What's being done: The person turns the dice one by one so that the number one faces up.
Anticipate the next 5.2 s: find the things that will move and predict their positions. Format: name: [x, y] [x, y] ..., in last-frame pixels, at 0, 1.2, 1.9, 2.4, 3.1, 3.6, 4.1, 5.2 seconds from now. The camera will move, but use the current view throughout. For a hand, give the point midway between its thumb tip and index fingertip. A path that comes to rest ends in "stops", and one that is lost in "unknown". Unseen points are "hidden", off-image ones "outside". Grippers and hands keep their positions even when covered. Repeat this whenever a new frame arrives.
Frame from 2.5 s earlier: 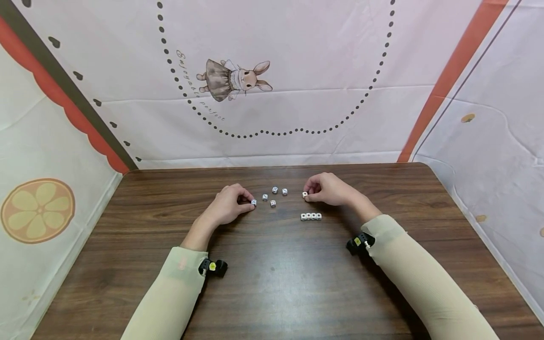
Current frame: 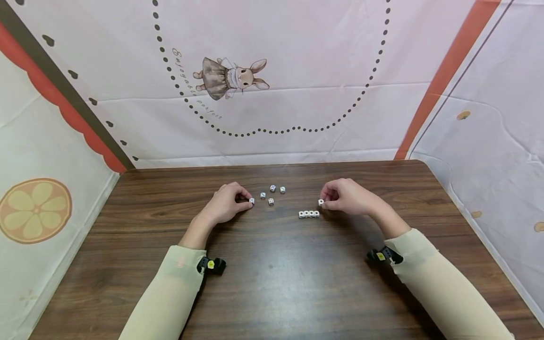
small white die: [321, 202] [323, 213] stops
right hand: [321, 205] [322, 215] stops

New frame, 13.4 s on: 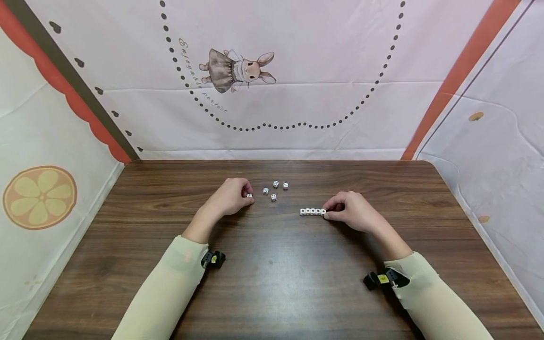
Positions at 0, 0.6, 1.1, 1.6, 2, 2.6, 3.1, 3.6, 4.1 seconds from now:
small white die: [249, 195] [252, 197] [252, 199] [252, 198] [252, 199] [258, 202] [278, 207] [292, 210] [297, 211]
left hand: [248, 198] [248, 199] [248, 200] [247, 201] [247, 201] [254, 204] [273, 209] [287, 212] [292, 213]

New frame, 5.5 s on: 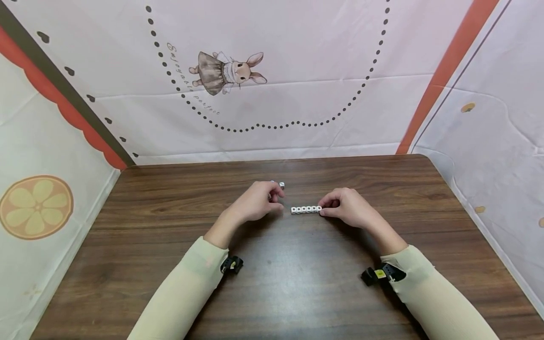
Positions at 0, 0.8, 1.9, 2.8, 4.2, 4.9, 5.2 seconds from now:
small white die: [271, 196] [270, 197] [266, 201] [254, 203] [255, 199] stops
left hand: [279, 204] [270, 198] [263, 202] [250, 204] stops

